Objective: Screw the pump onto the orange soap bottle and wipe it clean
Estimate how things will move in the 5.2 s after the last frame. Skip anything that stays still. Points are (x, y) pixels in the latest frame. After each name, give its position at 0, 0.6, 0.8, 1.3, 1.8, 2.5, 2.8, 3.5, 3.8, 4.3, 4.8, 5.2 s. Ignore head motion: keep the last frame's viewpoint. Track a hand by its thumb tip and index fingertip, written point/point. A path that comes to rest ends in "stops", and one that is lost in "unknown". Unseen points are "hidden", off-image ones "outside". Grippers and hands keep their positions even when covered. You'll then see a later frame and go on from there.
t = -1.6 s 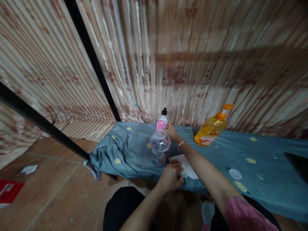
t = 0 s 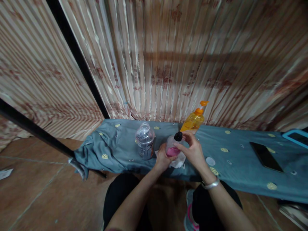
right hand: (173, 141)/(178, 134) (170, 136)/(171, 135) (169, 137)/(174, 130) (170, 137)/(173, 133) (171, 137)/(173, 133) (169, 138)/(175, 131) (172, 137)/(174, 133) (173, 137)/(174, 131) (171, 138)/(176, 134) (171, 138)/(176, 133) (170, 138)/(176, 132) (171, 138)/(174, 131)

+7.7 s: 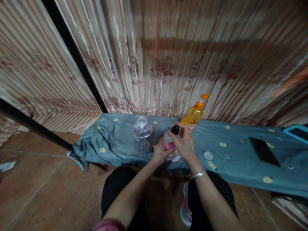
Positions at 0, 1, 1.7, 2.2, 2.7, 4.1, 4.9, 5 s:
black bottle cap: (175, 130) (175, 129) (179, 126) (201, 141) (199, 147) (199, 152) stops
large clear drink bottle: (143, 135) (143, 135) (143, 135) (143, 135) (143, 135) (143, 135) (144, 142) (147, 145)
left hand: (175, 149)/(168, 139) (174, 149)/(168, 141) (175, 149)/(168, 140) (174, 149)/(169, 140) (175, 149)/(169, 140) (146, 150)/(127, 136) (153, 152)/(143, 143) (158, 156)/(148, 146)
right hand: (168, 132)/(174, 127) (171, 132)/(173, 125) (175, 129)/(177, 121) (197, 141)/(199, 141) (195, 147)/(197, 142) (186, 165)/(186, 169) (179, 173)/(176, 171) (182, 175)/(176, 166)

